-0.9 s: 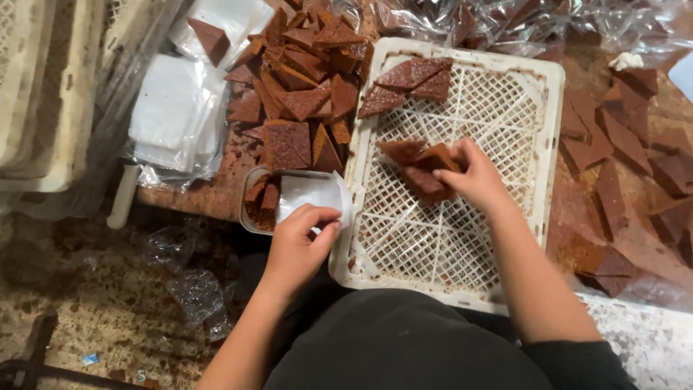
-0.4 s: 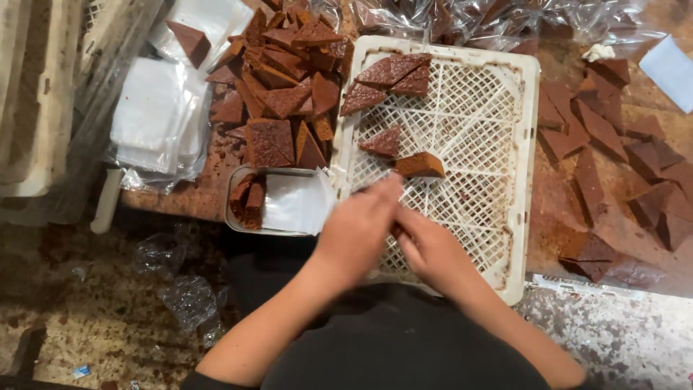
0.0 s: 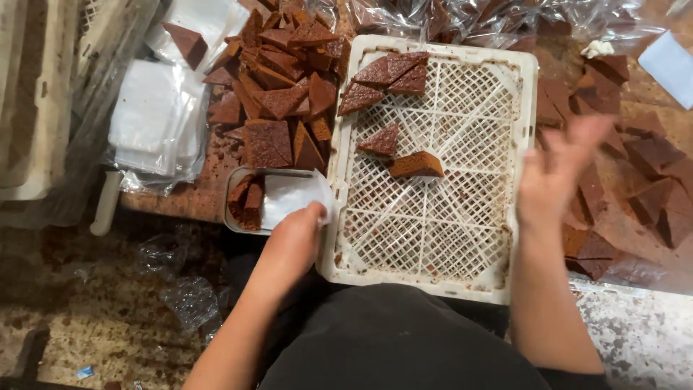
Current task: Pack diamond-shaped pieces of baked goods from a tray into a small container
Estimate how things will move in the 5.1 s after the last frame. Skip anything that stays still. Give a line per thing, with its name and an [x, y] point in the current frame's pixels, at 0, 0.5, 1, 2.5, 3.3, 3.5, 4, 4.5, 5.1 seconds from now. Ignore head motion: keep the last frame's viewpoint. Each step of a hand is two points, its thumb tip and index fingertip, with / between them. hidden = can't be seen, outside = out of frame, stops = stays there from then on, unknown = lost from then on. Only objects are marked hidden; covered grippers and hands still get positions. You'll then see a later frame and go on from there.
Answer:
brown cake piece with orange side: [416, 166] [385, 181] hidden hidden hidden hidden hidden hidden hidden
small triangular brown cake piece: [380, 142] [380, 142] [380, 142] [376, 174] hidden hidden hidden hidden hidden
long diamond brown cake piece: [404, 65] [404, 65] [404, 65] [404, 65] [407, 92] [408, 97] [437, 166] [401, 197] hidden
triangular brown cake piece: [412, 81] [412, 81] [412, 81] [412, 81] [412, 81] [412, 81] [412, 81] [404, 135] [397, 182]
left hand: [314, 227]/[319, 223] [330, 216]/[345, 180] [340, 213]/[337, 192] [397, 223]/[408, 212] [309, 229]/[323, 219] [311, 223]/[314, 211] [346, 221]/[364, 190] [410, 269]/[436, 252] [315, 217]/[318, 209]
right hand: [529, 149]/[613, 115] [419, 207]/[401, 178] [469, 133]/[456, 118] [396, 216]/[397, 199] [403, 105]/[389, 35] [400, 122]/[412, 105] [448, 179]/[465, 165] [417, 232]/[416, 190] [397, 205]/[402, 175]

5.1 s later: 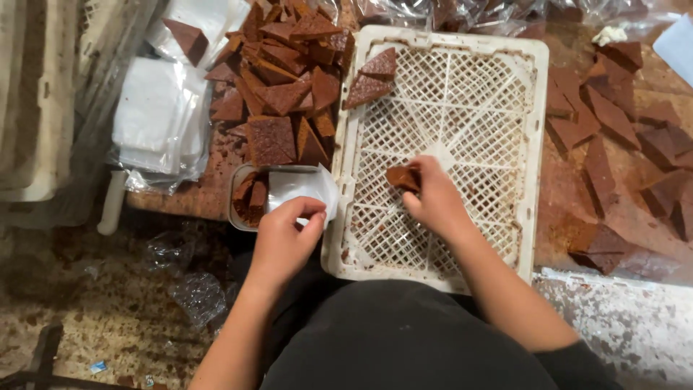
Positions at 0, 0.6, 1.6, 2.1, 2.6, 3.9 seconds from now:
triangular brown cake piece: [404, 178] [399, 201] hidden hidden hidden hidden
glossy diamond brown cake piece: [367, 90] [367, 90] [366, 201] [360, 218] [350, 179] hidden
glossy triangular brown cake piece: [380, 64] [380, 64] [380, 64] [380, 64] [380, 64] [462, 113]
left hand: [322, 215]/[325, 207] [379, 250]/[402, 227] [350, 204]/[369, 170] [357, 222]/[382, 200] [363, 221]/[379, 198] [320, 213]/[341, 193]
right hand: [404, 201]/[409, 171] [420, 217]/[394, 184] [366, 215]/[355, 190] [362, 248]/[348, 233] [378, 206]/[381, 193] [443, 132]/[466, 116]

